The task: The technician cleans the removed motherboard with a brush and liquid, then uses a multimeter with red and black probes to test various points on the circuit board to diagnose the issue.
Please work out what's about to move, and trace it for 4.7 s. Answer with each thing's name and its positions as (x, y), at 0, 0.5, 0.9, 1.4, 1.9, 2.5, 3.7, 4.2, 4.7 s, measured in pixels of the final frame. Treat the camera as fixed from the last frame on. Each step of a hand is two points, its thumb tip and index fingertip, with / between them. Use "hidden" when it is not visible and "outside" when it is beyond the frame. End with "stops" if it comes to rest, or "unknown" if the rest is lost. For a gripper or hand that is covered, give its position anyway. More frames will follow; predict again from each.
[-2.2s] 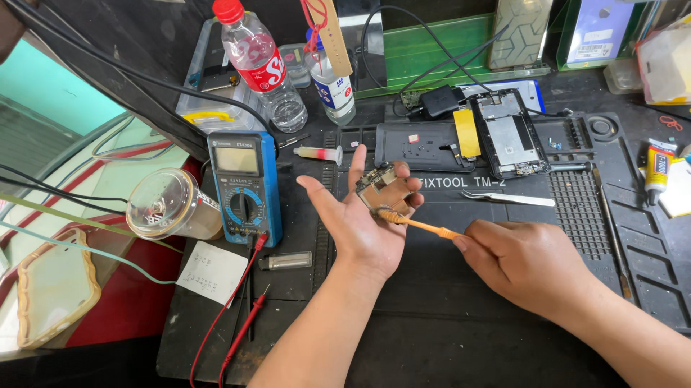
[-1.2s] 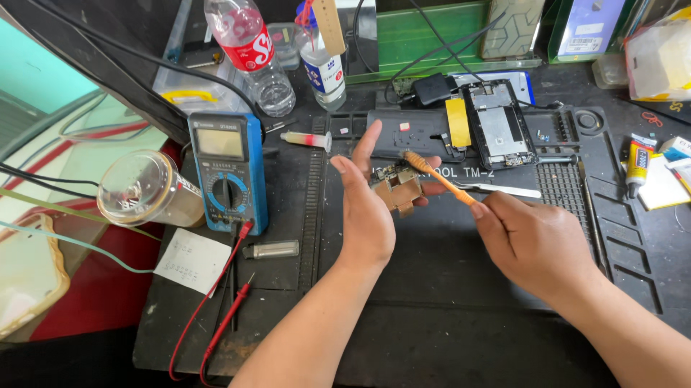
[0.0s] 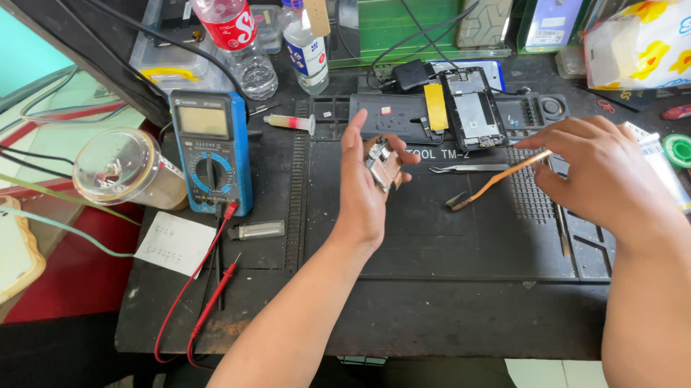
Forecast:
small phone motherboard: (382, 164) (432, 183) (464, 152) (459, 162) (463, 164) (462, 161) (425, 206) (411, 201) (411, 201)
orange-handled brush: (500, 177) (463, 200) stops
left hand: (354, 143)/(364, 117) (416, 191)/(415, 137) (440, 180)/(423, 137) (441, 167)/(446, 172) (441, 168)/(449, 177) (438, 170)/(446, 181) (456, 198)/(463, 199) unknown
right hand: (542, 175)/(524, 154) (439, 225)/(447, 179) (489, 170)/(487, 175) (483, 175)/(479, 179) (483, 175)/(481, 173) (482, 172)/(481, 170) (445, 212)/(440, 198) (462, 163)/(471, 166) (471, 166)/(477, 172)

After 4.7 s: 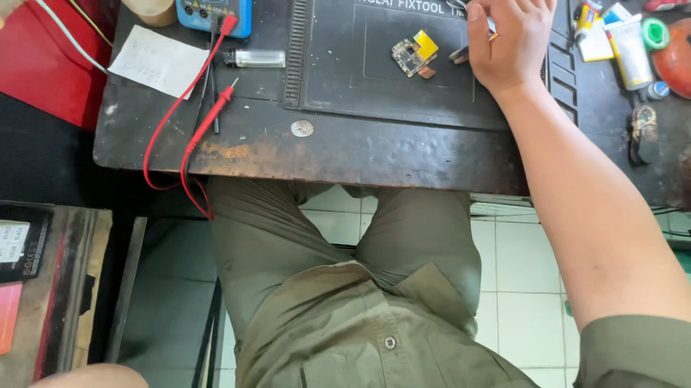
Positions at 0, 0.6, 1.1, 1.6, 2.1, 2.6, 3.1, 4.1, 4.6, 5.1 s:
red multimeter probe: (213, 113) (213, 113) (213, 113) (213, 113) (213, 113) (213, 113) (213, 113) (213, 113) (218, 128) (245, 118)
blue digital multimeter: (214, 13) (214, 13) outside outside outside outside stops
left hand: (140, 251)/(179, 218) (154, 208)/(165, 197) (181, 151)/(173, 135) (231, 81)/(176, 20) (233, 79)/(197, 33) (234, 71)/(197, 30) (236, 74)/(198, 31) (189, 123)/(180, 124) (224, 159)/(199, 151) (180, 184)/(156, 171)
right hand: (480, 12)/(482, 27) outside outside outside outside outside outside (190, 40)/(187, 55) (237, 153)/(217, 144) (254, 140)/(239, 131)

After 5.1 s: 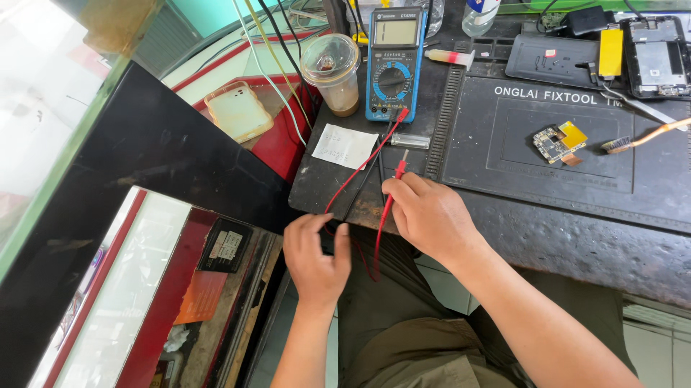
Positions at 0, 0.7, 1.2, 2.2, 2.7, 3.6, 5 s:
red multimeter probe: (394, 185) (391, 200) (428, 188) (472, 162) outside (608, 110) (597, 110)
black multimeter probe: hidden hidden (336, 304) (310, 315) (562, 100) (550, 110) (542, 110)
left hand: (342, 231)/(330, 220) (354, 248)/(347, 239) (345, 307)/(344, 306) (300, 343)/(310, 308) (559, 125)/(521, 140) (532, 131)/(550, 112) (525, 131)/(543, 117)
right hand: (400, 205)/(390, 197) (382, 210)/(380, 202) (422, 212)/(415, 188) (482, 185)/(454, 162) outside (604, 129)/(615, 118) (598, 124)/(611, 117)

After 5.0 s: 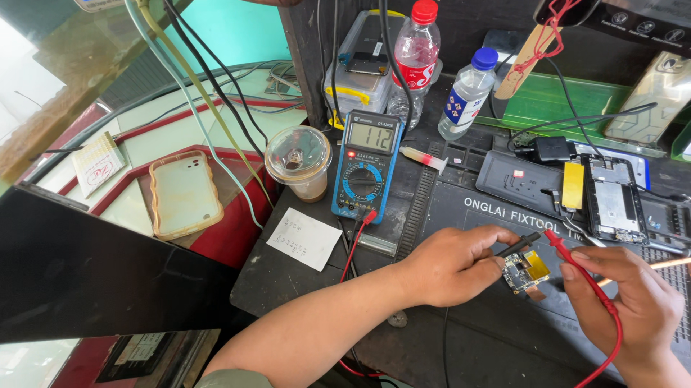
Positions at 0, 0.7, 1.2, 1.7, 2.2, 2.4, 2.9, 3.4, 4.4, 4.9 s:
red multimeter probe: (568, 257) (610, 254) (594, 266) (578, 271) (570, 271) (569, 272) (570, 273) (569, 273) (572, 275) (564, 276)
black multimeter probe: (516, 247) (506, 235) (492, 244) (508, 229) (503, 246) (497, 248) (502, 257) (502, 257) (498, 256) (494, 254)
left hand: (498, 267)/(516, 251) (489, 255)/(507, 239) (474, 243)/(510, 250) (508, 237)/(514, 232) (515, 252)/(516, 260) (512, 257)/(511, 264) (519, 268)/(518, 271) (516, 268)/(518, 272) (516, 267)/(511, 272) (510, 266)/(510, 266)
right hand: (568, 269)/(581, 266) (609, 261)/(619, 256) (580, 270)/(575, 263) (545, 276)/(552, 271) (539, 276)/(544, 271) (539, 277)/(542, 274) (536, 277)/(542, 275) (535, 277)/(541, 275) (536, 278)/(541, 277) (531, 277)/(530, 266)

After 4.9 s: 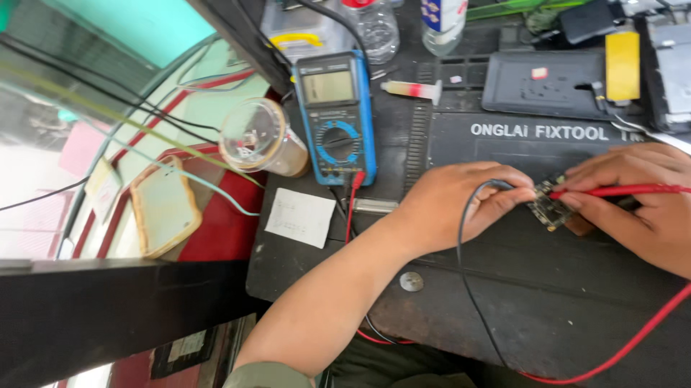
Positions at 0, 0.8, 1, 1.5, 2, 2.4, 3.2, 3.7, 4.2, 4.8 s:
black multimeter probe: (505, 185) (512, 189) (513, 189) (513, 189) (514, 190) (513, 192) (518, 188) (514, 193) (508, 195) (521, 194)
left hand: (524, 199)/(531, 195) (538, 201)/(536, 206) (538, 201)/(537, 206) (539, 201)/(537, 205) (538, 201)/(535, 206) (537, 203)/(536, 206) (534, 202)/(539, 200) (537, 206)/(539, 204) (532, 211)/(539, 205) (536, 209)/(545, 204)
right hand: (564, 201)/(563, 187) (570, 203)/(578, 200) (570, 203)/(579, 200) (568, 204)/(580, 201) (568, 203)/(579, 201) (568, 205)/(577, 201) (578, 202)/(578, 195) (570, 205)/(580, 197) (571, 206)/(575, 197) (582, 202)/(575, 197)

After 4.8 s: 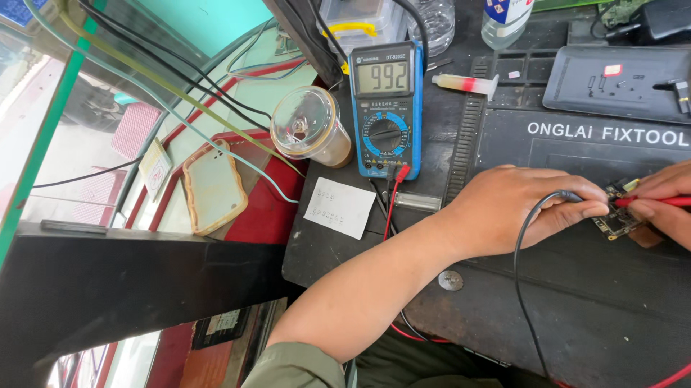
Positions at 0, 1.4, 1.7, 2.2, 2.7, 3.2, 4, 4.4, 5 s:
red multimeter probe: (664, 202) outside outside (690, 205) (676, 199) outside (684, 204) (667, 203) outside
left hand: (593, 213)/(601, 210) (603, 215)/(603, 212) (603, 215)/(606, 214) (598, 215)/(605, 212) (598, 213)/(607, 205) (600, 214)/(607, 211) (601, 216)/(602, 212) (598, 217)/(608, 208) (623, 222)/(618, 220)
right hand: (636, 209)/(628, 205) (633, 213)/(646, 209) (634, 214)/(648, 206) (641, 209)/(637, 209) (648, 210)/(641, 203) (645, 212)/(645, 204) (634, 214)/(635, 209) (644, 207)/(640, 203) (658, 221)/(657, 219)

